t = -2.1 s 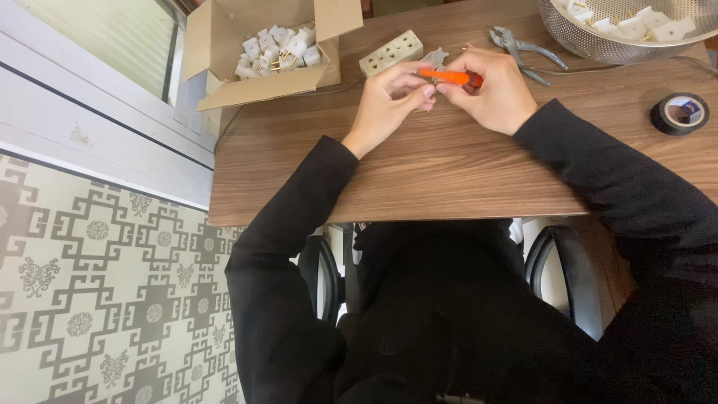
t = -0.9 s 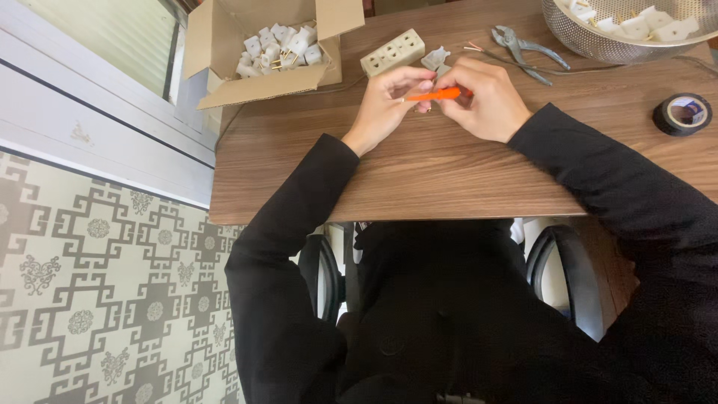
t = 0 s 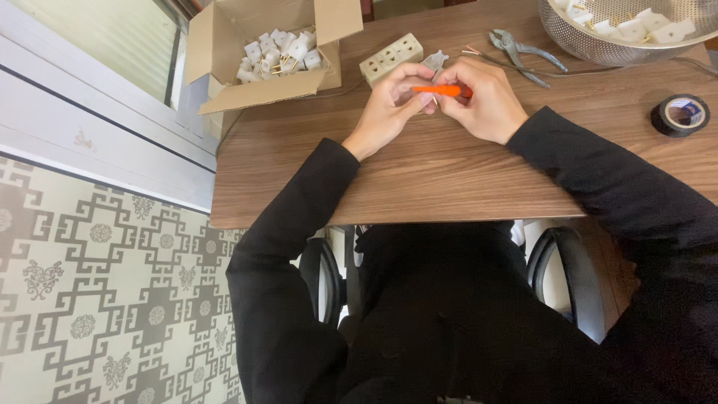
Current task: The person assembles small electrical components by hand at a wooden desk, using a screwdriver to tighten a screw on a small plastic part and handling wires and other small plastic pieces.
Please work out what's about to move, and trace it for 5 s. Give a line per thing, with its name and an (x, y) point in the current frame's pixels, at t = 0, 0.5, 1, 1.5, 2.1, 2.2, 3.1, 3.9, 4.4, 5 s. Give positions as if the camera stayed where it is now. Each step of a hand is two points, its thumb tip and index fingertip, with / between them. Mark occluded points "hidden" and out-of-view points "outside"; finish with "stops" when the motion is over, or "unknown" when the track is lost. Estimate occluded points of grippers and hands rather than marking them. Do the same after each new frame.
orange screwdriver: (444, 90) (442, 97) (447, 93) (499, 46) (457, 54) (454, 59) (450, 64) stops
brass plug pin: (434, 100) hidden hidden hidden (409, 99) stops
brass plug pin: (422, 112) (422, 112) (422, 112) (416, 93) (408, 67) (407, 63) (405, 58) (404, 67) stops
left hand: (433, 95)/(435, 78) (432, 96)/(422, 81) (410, 92)/(415, 95) (436, 119)/(429, 106) (411, 75)/(416, 68) (407, 68)/(408, 57) (402, 64)/(403, 57) (404, 70)/(407, 65) (407, 74)/(408, 77) (405, 70)/(409, 72)
right hand: (434, 99)/(440, 90) (438, 97)/(439, 88) (451, 97)/(453, 91) (484, 38)/(494, 51) (461, 59)/(455, 54) (458, 62)/(449, 57) (451, 67)/(446, 57) (455, 67)/(454, 60) (454, 62)/(446, 63) (472, 45)/(454, 68)

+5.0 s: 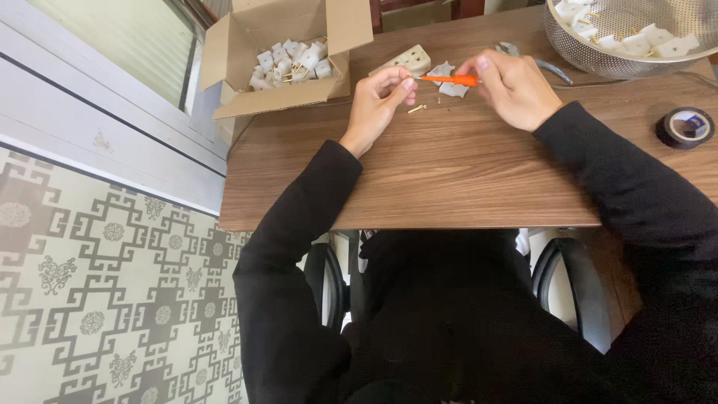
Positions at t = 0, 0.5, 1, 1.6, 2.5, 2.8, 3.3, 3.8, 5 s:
orange screwdriver: (460, 80) (466, 72) (467, 68) (473, 54) (471, 88) (473, 86) (468, 92) (471, 97) (469, 98)
brass plug pin: (413, 77) (414, 78) (413, 74) (415, 77) (441, 100) (442, 100) (440, 100) (439, 96) hidden
left hand: (413, 81)/(417, 83) (413, 81)/(417, 79) (412, 79)/(415, 76) (417, 82)/(420, 81) (443, 109)/(444, 99) (444, 110)/(446, 90) (441, 109)/(441, 98) (441, 105)/(440, 94) (431, 110)/(432, 94)
right hand: (479, 58)/(460, 80) (481, 54)/(482, 52) (487, 55)/(483, 51) (488, 47)/(481, 48) (445, 99)/(448, 107) (447, 98)/(450, 97) (443, 100)/(448, 103) (445, 100)/(450, 98) (459, 103)/(467, 101)

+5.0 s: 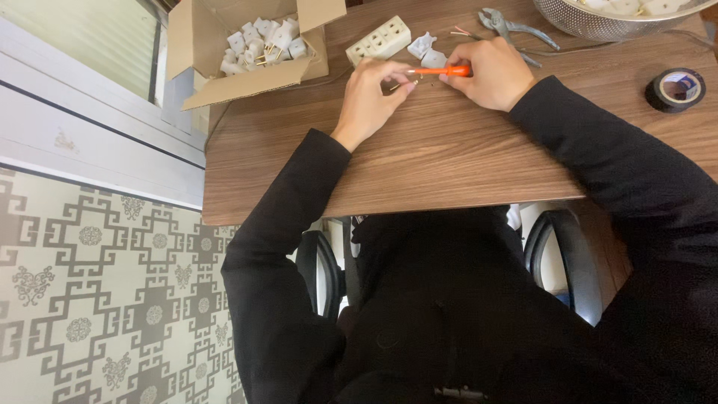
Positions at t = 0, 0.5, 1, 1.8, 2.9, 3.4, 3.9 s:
orange screwdriver: (449, 71) (477, 38) (469, 53) (463, 56) stops
grey cable with stripped wire ends: (480, 38) (480, 38) (480, 38) (471, 34) (480, 20) (471, 32) (474, 34)
left hand: (413, 86)/(413, 68) (418, 86)/(419, 81) (394, 73)/(412, 64) (387, 77)/(412, 80) (398, 80)/(400, 79) (396, 78)/(396, 83) (394, 74)/(399, 64)
right hand: (442, 77)/(450, 73) (468, 48)/(481, 38) (461, 70)/(472, 49) (482, 33)/(477, 23) (477, 23)/(476, 20) (461, 31)/(462, 32) (464, 34)/(464, 34)

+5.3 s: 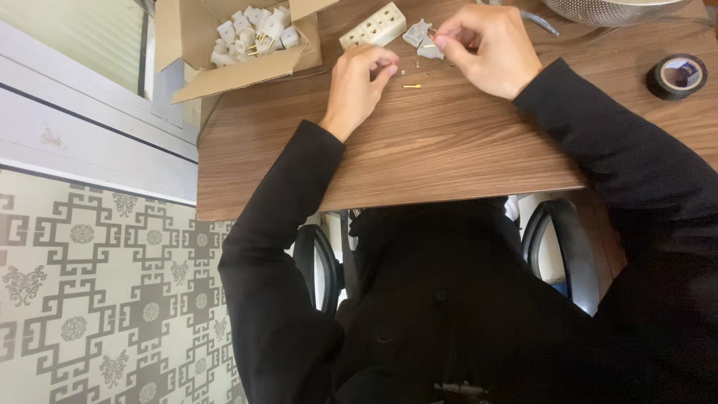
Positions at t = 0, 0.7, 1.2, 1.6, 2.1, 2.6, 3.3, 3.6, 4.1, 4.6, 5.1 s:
grey cable with stripped wire ends: (453, 43) (454, 42) (449, 71) (445, 72) (445, 74) (444, 74) (444, 71) (444, 71) (445, 69) (450, 56) (446, 62)
left hand: (396, 66)/(397, 64) (393, 56)/(397, 55) (421, 80)/(417, 64) (420, 76)/(416, 74) (418, 79)/(418, 77) (416, 80)/(415, 79) (416, 75)/(412, 76) (414, 75)/(410, 76) (414, 75)/(412, 73) (413, 72)/(405, 72) (415, 70)/(415, 70)
right hand: (437, 37)/(440, 44) (438, 41)/(441, 44) (428, 71)/(430, 76) (427, 77)/(428, 80) (428, 77)/(429, 79) (428, 79)/(429, 80) (427, 73)/(432, 75) (427, 74)/(430, 75) (427, 74)/(428, 73) (433, 59)/(436, 58) (431, 66)/(433, 63)

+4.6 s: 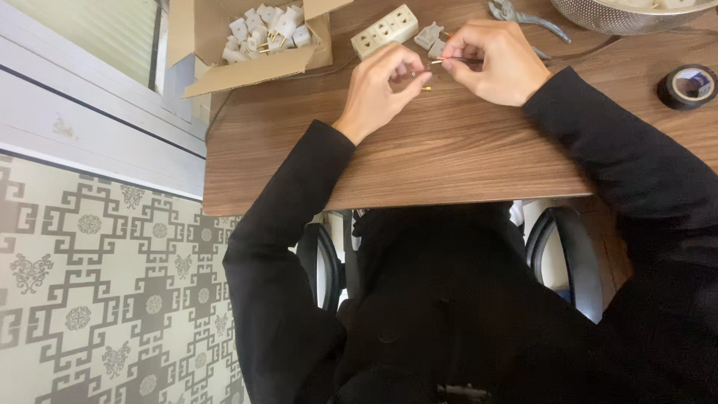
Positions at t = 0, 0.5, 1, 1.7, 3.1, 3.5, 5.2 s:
brass plug pin: hidden hidden (402, 73) (408, 49) hidden hidden hidden
grey cable with stripped wire ends: (462, 59) (458, 65) (482, 27) (472, 34) hidden (493, 72) outside
left hand: (426, 74)/(418, 74) (427, 72)/(427, 72) (400, 61)/(404, 59) (412, 56)/(411, 45) (468, 110)/(475, 102) (466, 73)/(465, 78) (398, 3)/outside
right hand: (445, 62)/(448, 61) (443, 68)/(445, 66) (468, 23)/(471, 30) (458, 32)/(463, 43) (487, 92)/(445, 82) (475, 109)/(490, 93) outside/(430, 7)

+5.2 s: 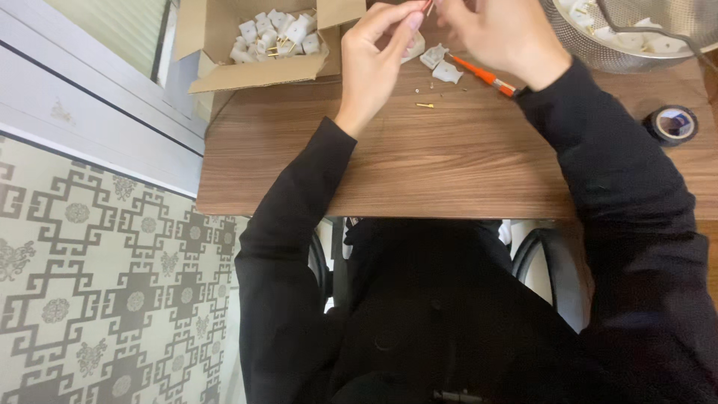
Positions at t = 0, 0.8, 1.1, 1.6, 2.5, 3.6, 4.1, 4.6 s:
brass plug pin: hidden (434, 47) (440, 55) (439, 51) (442, 54) (443, 56) stops
grey cable with stripped wire ends: (432, 6) (455, 30) (453, 37) (451, 43) (452, 45) (477, 40) stops
left hand: (418, 18)/(424, 3) (438, 60)/(442, 39) (443, 67)/(444, 51) (442, 59)/(440, 51) (442, 62)/(430, 52) (445, 67)/(427, 56) (444, 67)/(443, 50) (448, 70)/(447, 52)
right hand: (448, 0)/(445, 25) (471, 20)/(462, 48) (470, 31)/(463, 52) (467, 36)/(460, 59) (450, 44)/(462, 63) (444, 60)/(449, 55) (447, 56)/(448, 59) (447, 46)/(452, 68)

